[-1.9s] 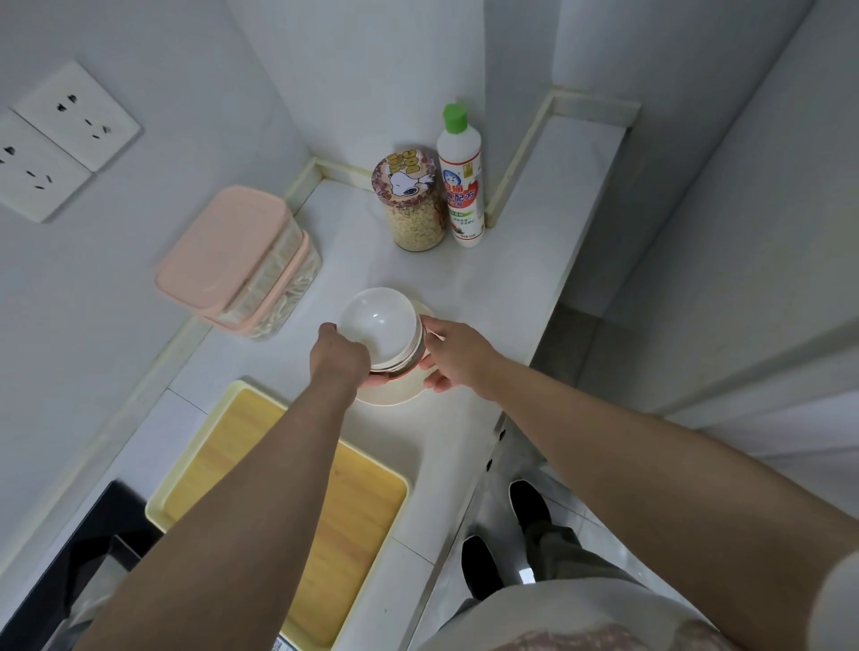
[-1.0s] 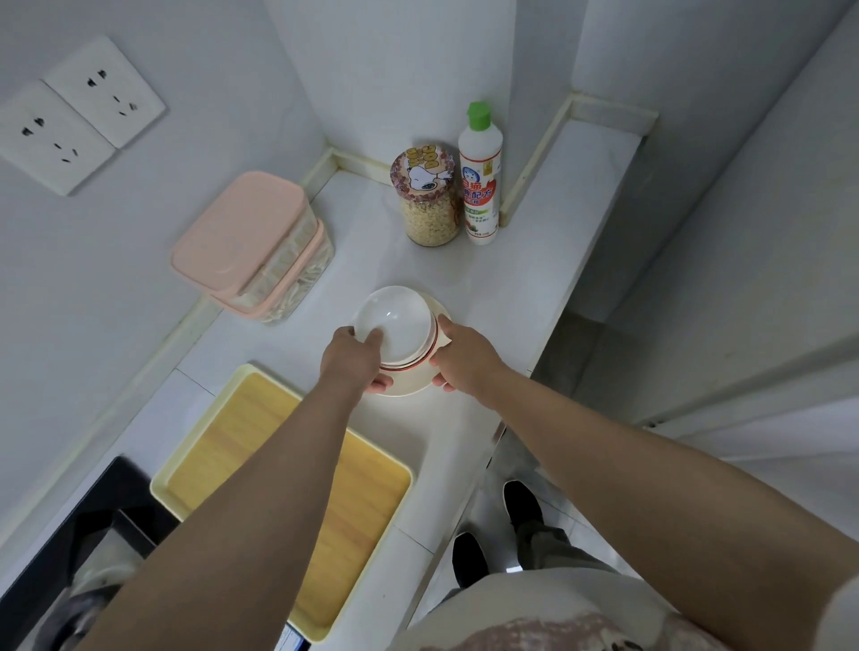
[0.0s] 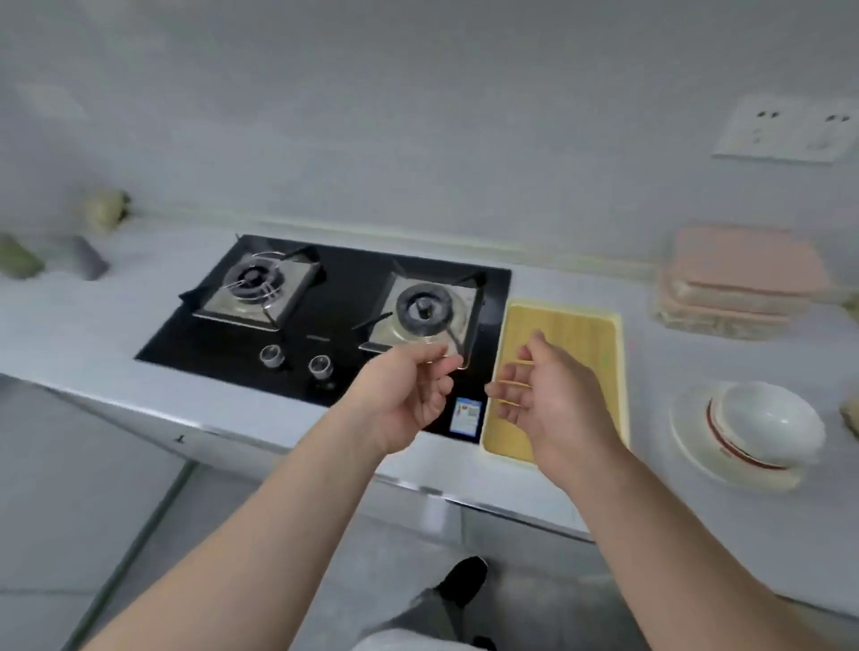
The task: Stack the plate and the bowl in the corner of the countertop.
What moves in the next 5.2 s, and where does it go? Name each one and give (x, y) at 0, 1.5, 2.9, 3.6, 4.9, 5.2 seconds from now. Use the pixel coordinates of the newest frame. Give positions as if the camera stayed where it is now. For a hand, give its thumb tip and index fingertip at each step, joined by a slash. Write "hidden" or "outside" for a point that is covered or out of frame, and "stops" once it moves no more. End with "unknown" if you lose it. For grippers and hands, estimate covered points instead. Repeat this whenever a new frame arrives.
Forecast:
right hand: (531, 334)/(511, 354) outside outside outside outside outside

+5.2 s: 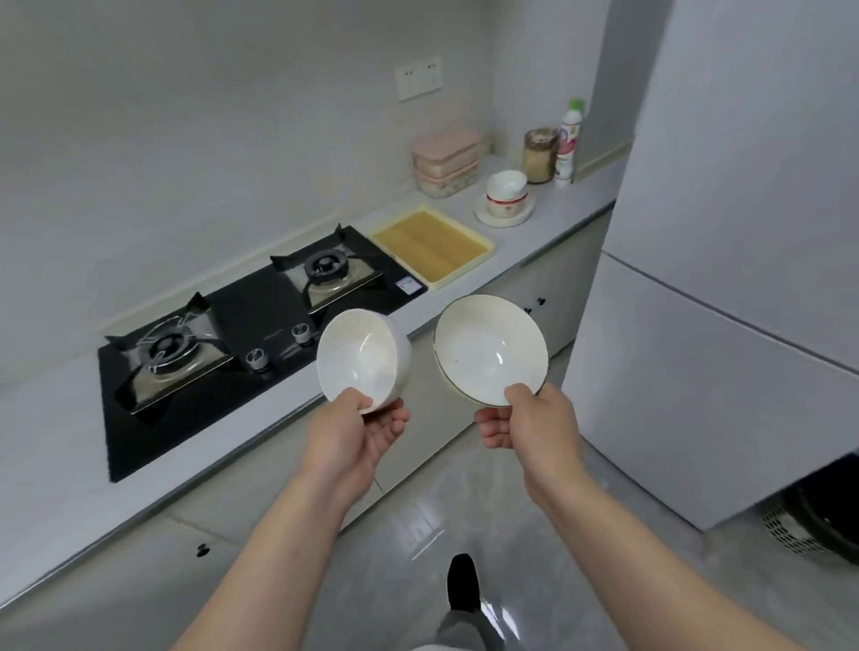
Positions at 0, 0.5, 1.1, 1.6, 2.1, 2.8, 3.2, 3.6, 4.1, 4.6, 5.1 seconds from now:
stack of white and red-rimmed bowls: (506, 193) (506, 193) (506, 193) (506, 193) (506, 193) (510, 193) (509, 198) (498, 179) (489, 156) (500, 175) (505, 179)
small white bowl: (362, 360) (486, 166) (517, 113) (513, 127) (517, 139) (513, 154) (508, 161) (493, 145) (483, 120) (495, 137) (508, 139)
black-rimmed cream bowl: (491, 350) (559, 210) (575, 138) (570, 132) (567, 135) (561, 142) (562, 147) (555, 148) (508, 172) (515, 181) (513, 153)
left hand: (371, 405)/(379, 395) (476, 214)/(478, 214) (499, 159)/(495, 160) (491, 168)/(500, 170) (493, 177)/(499, 180) (505, 185)/(502, 194) (504, 193)/(497, 198) (493, 178)/(490, 184) (482, 155)/(482, 161) (493, 173)/(490, 179) (500, 173)/(499, 173)
right hand: (511, 399)/(493, 384) (573, 256)/(561, 250) (581, 177)/(571, 182) (579, 164)/(575, 163) (576, 162)/(571, 165) (570, 168)/(566, 170) (572, 173)/(567, 176) (568, 173)/(563, 174) (524, 194)/(518, 191) (524, 193)/(522, 202) (515, 141)/(516, 154)

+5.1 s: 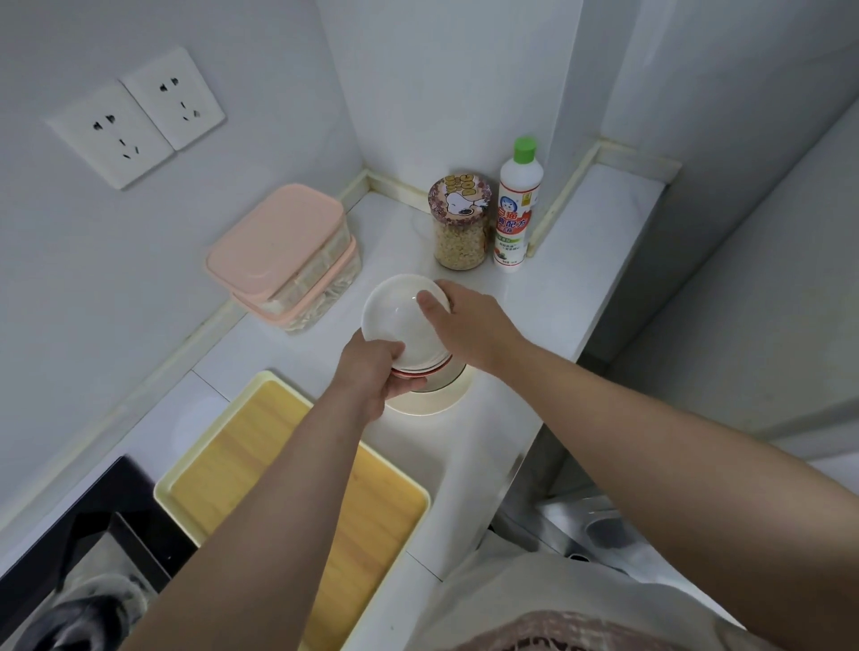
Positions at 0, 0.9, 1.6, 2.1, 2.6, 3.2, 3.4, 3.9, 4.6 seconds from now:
cream plate: (428, 385) (428, 385) (428, 385) (428, 385) (428, 385) (428, 385) (428, 385) (425, 353) (414, 328)
stack of white and red-rimmed bowls: (416, 349) (420, 357) (422, 355) (424, 354) (420, 355) (425, 351) (424, 351) (418, 330) (410, 307)
small white bowl: (407, 322) (412, 333) (415, 330) (418, 327) (414, 329) (419, 329) (418, 329) (413, 305) (405, 281)
black-rimmed cream bowl: (434, 372) (434, 372) (434, 372) (434, 372) (434, 372) (434, 372) (434, 372) (421, 335) (406, 301)
stacked pink-lidded food containers: (283, 256) (283, 256) (283, 256) (283, 256) (283, 256) (283, 256) (283, 256) (283, 256) (277, 237)
left hand: (403, 349)/(398, 332) (396, 359)/(405, 348) (389, 357)/(399, 350) (380, 356)/(397, 346) (377, 349)/(399, 342) (371, 306)/(389, 346) (371, 310)/(382, 352) (373, 281)/(379, 326) (349, 255)/(348, 256)
right hand: (422, 288)/(426, 292) (440, 297)/(439, 305) (442, 296)/(437, 303) (444, 301)/(445, 305) (445, 311)/(436, 300) (481, 302)/(472, 319) (479, 370)/(469, 373) (460, 366)/(451, 349) (456, 346)/(456, 326)

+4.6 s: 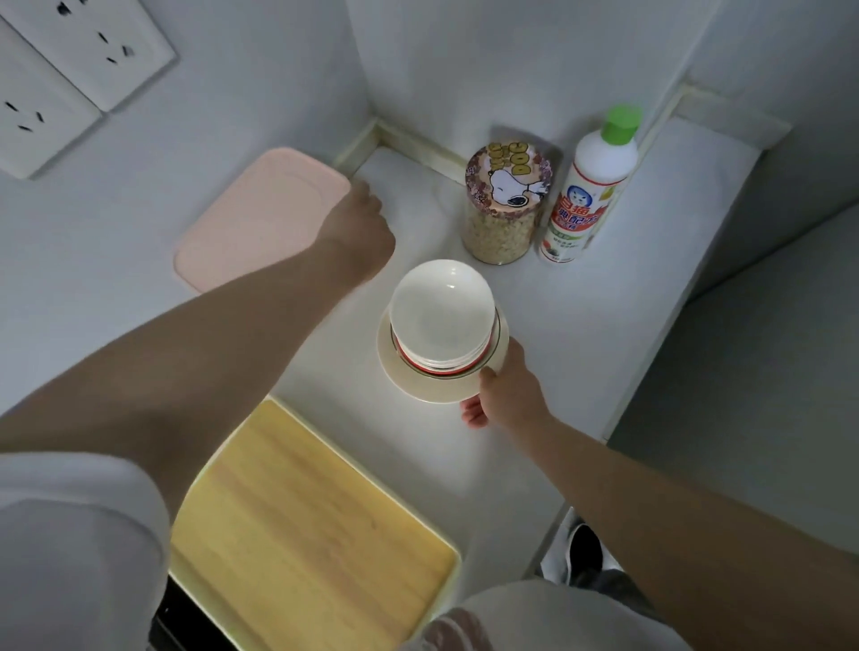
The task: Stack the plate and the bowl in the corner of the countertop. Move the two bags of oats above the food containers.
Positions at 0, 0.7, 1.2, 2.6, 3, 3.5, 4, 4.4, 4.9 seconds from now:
cream plate: (443, 346) (417, 311) (390, 242) (395, 193) (395, 193) (395, 193) (395, 193) (395, 193) hidden
stack of white and red-rimmed bowls: (443, 332) (417, 289) (388, 216) (382, 163) (382, 163) (382, 163) (382, 163) (382, 163) hidden
small white bowl: (442, 310) (412, 267) (380, 188) (370, 138) (370, 138) (370, 138) (370, 138) (370, 138) hidden
black-rimmed cream bowl: (446, 346) (418, 306) (389, 234) (391, 185) (391, 185) (391, 185) (391, 185) (391, 185) hidden
stacked pink-lidded food containers: (266, 226) (219, 303) (216, 303) (227, 301) (253, 259) (252, 257) (270, 271) (270, 271) hidden
left hand: (360, 250)/(359, 247) (326, 319)/(325, 294) (255, 326)/(238, 285) (182, 354)/(203, 360) (220, 304)/(245, 321) (228, 295)/(246, 326) (235, 542)/(250, 509) outside unknown
right hand: (495, 372)/(493, 343) (462, 343)/(460, 314) (421, 271)/(421, 258) (335, 263)/(324, 295) (314, 216)/(325, 242) (313, 209)/(332, 242) (332, 476)/(323, 501) outside unknown

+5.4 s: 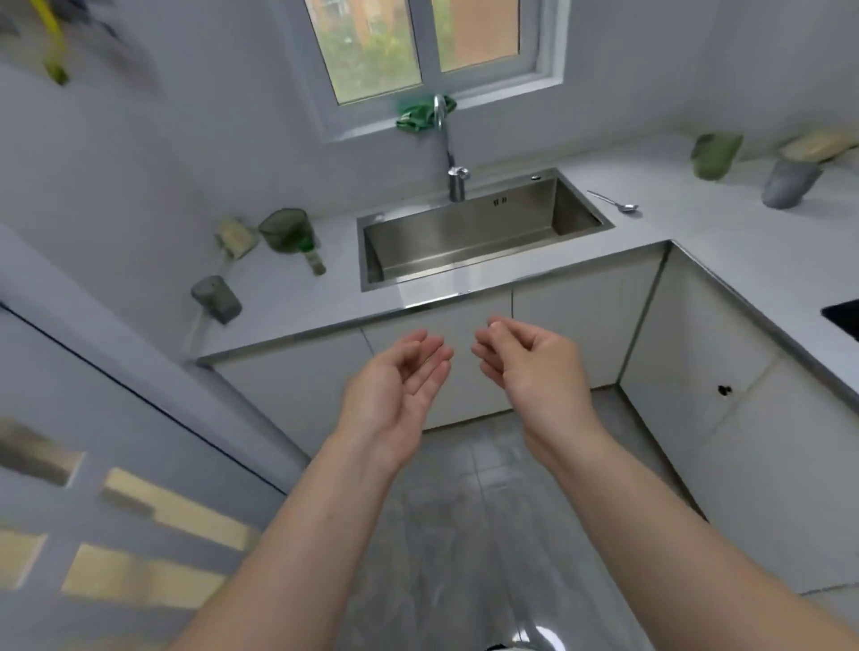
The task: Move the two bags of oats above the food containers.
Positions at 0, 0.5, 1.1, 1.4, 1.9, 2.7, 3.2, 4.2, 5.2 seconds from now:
half-full clear bag of oats: (235, 238) (235, 238) (235, 238) (235, 238) (242, 250) (281, 167) (486, 183) (693, 174) (708, 200)
left hand: (420, 350)/(432, 339) (296, 268)/(300, 260) (232, 209)/(235, 208) (236, 208)/(230, 212) (223, 211)/(213, 206) (241, 112)/(245, 116) (457, 106)/(462, 114) (687, 116)/(697, 122) (711, 152)/(712, 149)
right hand: (493, 327)/(481, 323) (332, 235)/(330, 234) (276, 187)/(268, 188) (249, 182)/(256, 189) (253, 181)/(262, 184) (306, 153)/(313, 153) (500, 152)/(512, 149) (738, 118)/(747, 119) (800, 127)/(800, 142)

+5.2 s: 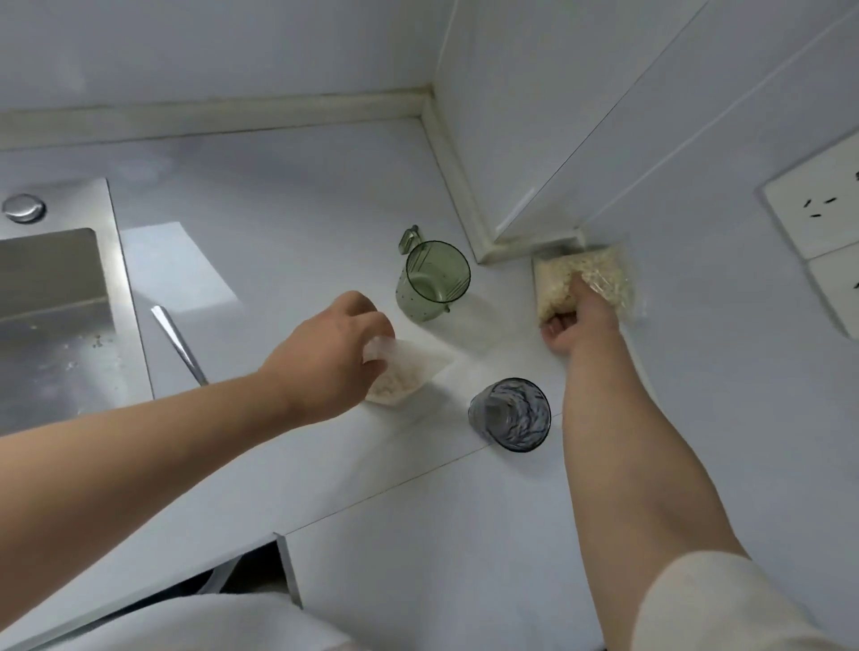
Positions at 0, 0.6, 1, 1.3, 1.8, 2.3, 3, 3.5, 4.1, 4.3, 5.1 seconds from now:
half-full clear bag of oats: (400, 370) (390, 365) (390, 351) (366, 358) hidden hidden hidden hidden hidden hidden outside
full clear bag of oats: (584, 282) (612, 273) (546, 341) (558, 425) hidden hidden hidden hidden hidden hidden outside
left hand: (381, 361)/(389, 341) (383, 370)/(365, 317) (387, 407)/(380, 358) (381, 410)/(388, 373) unknown
right hand: (565, 268)/(557, 292) (597, 272)/(594, 267) (546, 328)/(539, 321) (557, 422)/(559, 397) unknown

